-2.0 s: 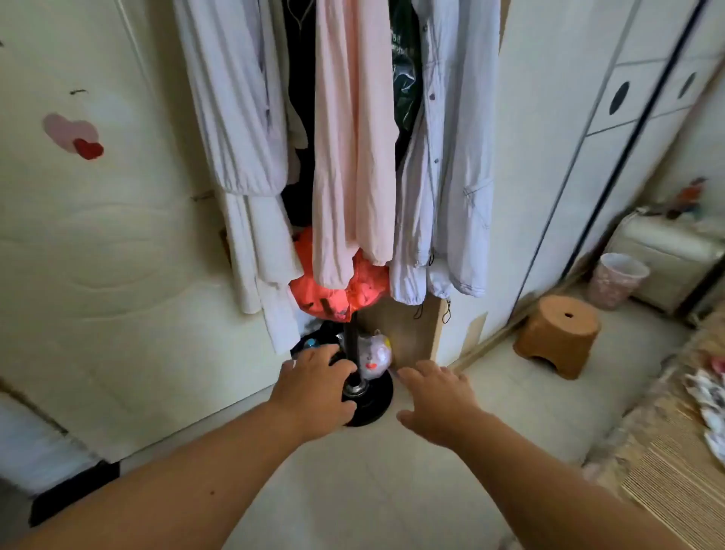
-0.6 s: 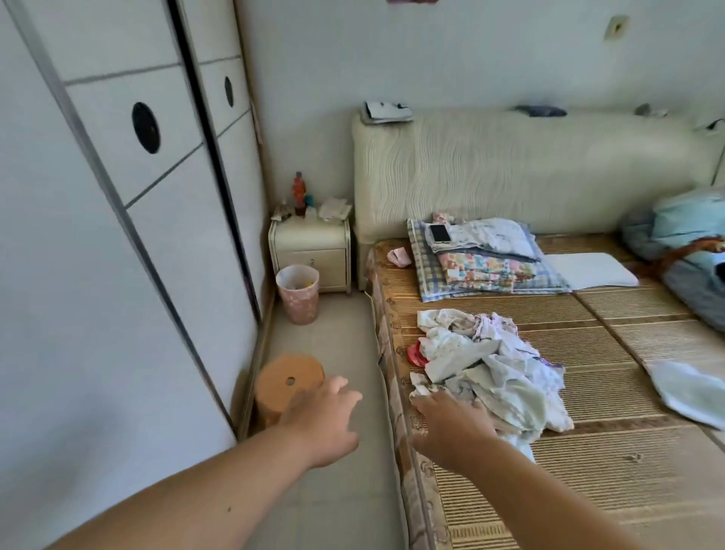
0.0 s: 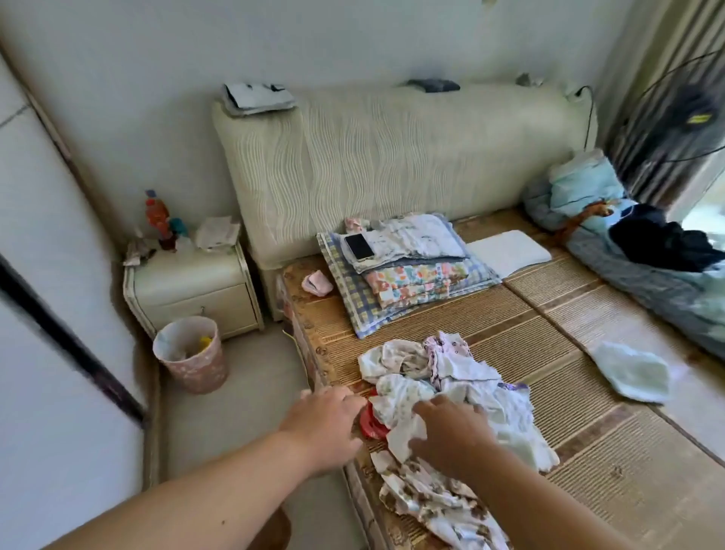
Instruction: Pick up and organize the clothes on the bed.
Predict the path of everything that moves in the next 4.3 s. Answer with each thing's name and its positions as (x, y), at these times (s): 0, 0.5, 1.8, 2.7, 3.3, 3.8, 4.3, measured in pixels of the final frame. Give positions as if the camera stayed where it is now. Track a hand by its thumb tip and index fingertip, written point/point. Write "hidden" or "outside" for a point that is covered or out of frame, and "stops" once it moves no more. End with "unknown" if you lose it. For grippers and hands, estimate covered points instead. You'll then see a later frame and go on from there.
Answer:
pile of mixed clothes: (470, 425) (470, 425) (470, 425) (470, 425) (441, 428) (451, 425) (489, 513)
white printed pants: (391, 358) (391, 358) (391, 358) (391, 358) (390, 343) (409, 359) (452, 426)
pink leopard print pants: (446, 354) (446, 354) (446, 354) (446, 354) (446, 354) (441, 362) (463, 426)
white floral print top: (397, 399) (397, 399) (397, 399) (397, 399) (394, 394) (412, 403) (438, 479)
left hand: (364, 433)/(367, 398) (418, 309)/(422, 295) (438, 372)/(456, 362) (390, 401)/(413, 385) (394, 389)/(417, 362) (414, 412)/(443, 393) (454, 504)/(491, 491)
right hand: (407, 434)/(412, 406) (442, 321)/(450, 309) (441, 373)/(459, 357) (395, 411)/(418, 396) (398, 395)/(430, 377) (416, 410)/(450, 400) (460, 499)/(505, 498)

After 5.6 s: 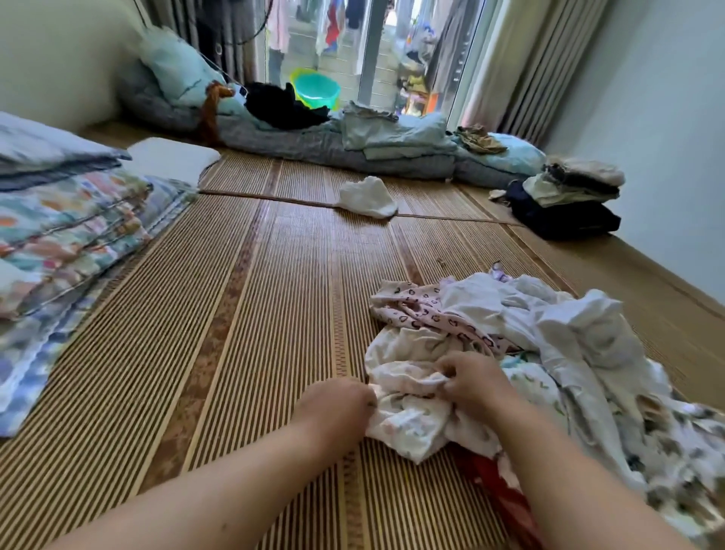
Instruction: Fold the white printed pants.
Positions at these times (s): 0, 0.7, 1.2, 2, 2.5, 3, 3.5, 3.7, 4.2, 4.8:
white printed pants: (410, 391) (349, 349) (278, 383) (319, 343) (293, 345) (319, 329) (259, 284) (282, 321) (257, 314) (266, 261)
left hand: (374, 396)/(373, 409) (365, 226)/(359, 233) (271, 268)/(250, 231) (127, 161)/(138, 167) (243, 193)/(259, 108) (99, 77)/(147, 116) outside outside outside outside
right hand: (442, 385)/(435, 379) (387, 133)/(345, 56) (347, 122)/(293, 107) (452, 154)/(448, 161) (365, 74)/(332, 37) (461, 138)/(442, 164) outside (347, 72)/(378, 79) (408, 36)/(445, 78) outside

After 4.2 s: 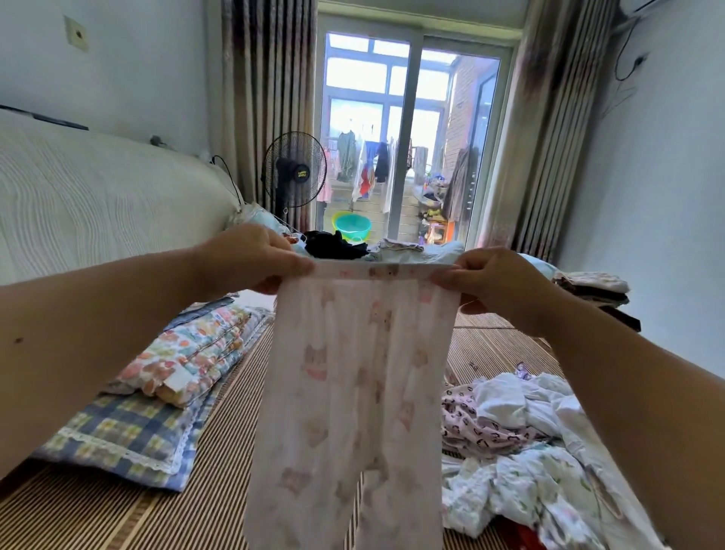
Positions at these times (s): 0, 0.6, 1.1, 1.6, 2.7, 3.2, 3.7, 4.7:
white printed pants: (357, 391) (363, 360) (371, 381) (375, 385) (346, 329) (339, 474) (346, 495) (316, 384)
left hand: (319, 277)/(298, 285) (319, 217)/(320, 227) (386, 243)/(394, 242) (375, 292)/(373, 287) (342, 287)/(342, 285) outside (331, 494)/(332, 440) (322, 426)/(315, 411)
right hand: (431, 275)/(445, 287) (427, 260)/(420, 245) (372, 262)/(380, 213) (394, 272)/(386, 251) (362, 288)/(363, 289) (351, 536)/(353, 539) (364, 472)/(371, 448) (379, 437)/(380, 428)

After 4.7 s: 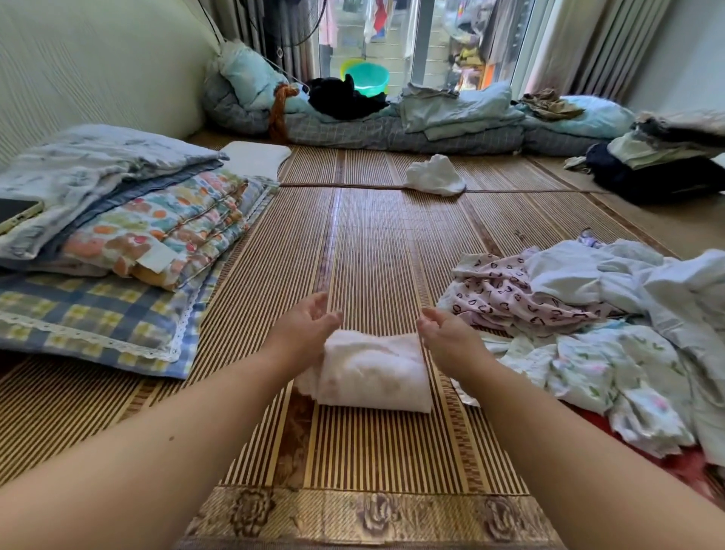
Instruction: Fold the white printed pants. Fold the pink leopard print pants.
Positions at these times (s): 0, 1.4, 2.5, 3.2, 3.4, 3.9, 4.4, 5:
pink leopard print pants: (510, 297) (510, 297) (517, 297) (335, 376) (313, 407) (330, 424) (354, 384) (475, 382)
left hand: (342, 310)/(333, 291) (386, 298)/(389, 266) (534, 247)/(527, 263) (305, 302)/(306, 310) (257, 350)/(245, 346) (331, 387)/(341, 335) (389, 338)/(411, 319) (419, 305)/(404, 304)
right hand: (415, 319)/(414, 308) (405, 301)/(404, 266) (547, 283)/(552, 261) (359, 397)/(354, 353) (384, 391)/(386, 392) (374, 401)/(386, 382) (399, 289)/(414, 280) (572, 222)/(585, 207)

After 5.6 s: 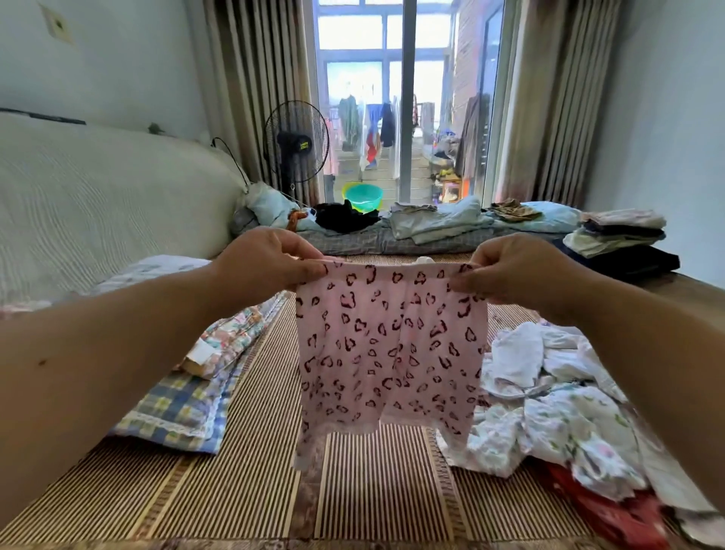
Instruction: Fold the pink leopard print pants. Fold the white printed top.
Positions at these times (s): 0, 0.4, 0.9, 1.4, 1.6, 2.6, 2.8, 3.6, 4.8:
pink leopard print pants: (389, 346) (385, 380) (365, 414) (364, 387) (358, 356) (384, 471) (376, 456) (376, 443) (333, 343)
left hand: (327, 271)/(326, 265) (325, 285)/(319, 284) (392, 287)/(394, 300) (345, 300)/(337, 303) (352, 276)/(351, 284) (365, 444)/(355, 456) (349, 401)/(337, 406) (345, 431)/(355, 401) (354, 358)/(345, 328)
right hand: (446, 285)/(477, 284) (405, 291)/(418, 285) (372, 297)/(376, 287) (377, 279)/(379, 285) (387, 268)/(387, 273) (409, 429)/(406, 428) (392, 406)/(406, 370) (401, 408)/(385, 393) (363, 350)/(366, 320)

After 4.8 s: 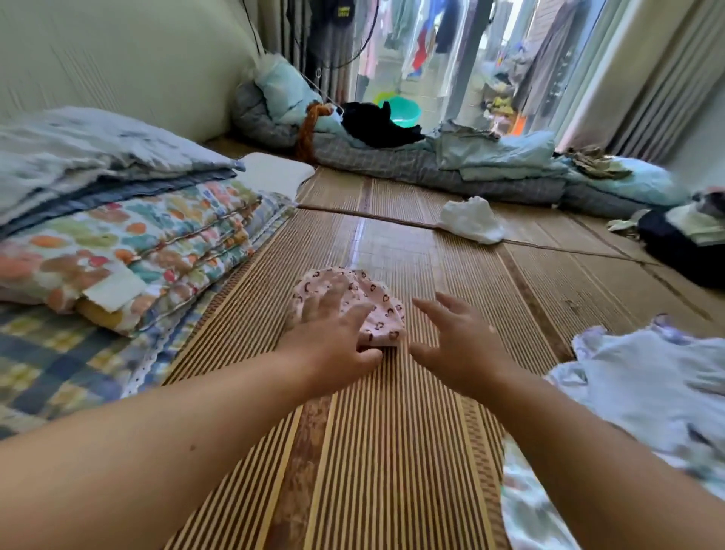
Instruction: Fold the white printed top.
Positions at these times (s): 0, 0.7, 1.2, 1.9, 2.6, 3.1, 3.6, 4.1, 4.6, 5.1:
white floral print top: (532, 505) outside (608, 504) outside (417, 505) outside (522, 531) outside hidden outside
left hand: (385, 347)/(376, 292) outside (481, 517)/(491, 548) outside (326, 399)/(335, 417) outside (457, 396)/(463, 429) (501, 71)/(430, 120) unknown
right hand: (402, 338)/(413, 286) outside/(680, 547) outside/(698, 524) outside outside (630, 519)/(565, 527) outside unknown

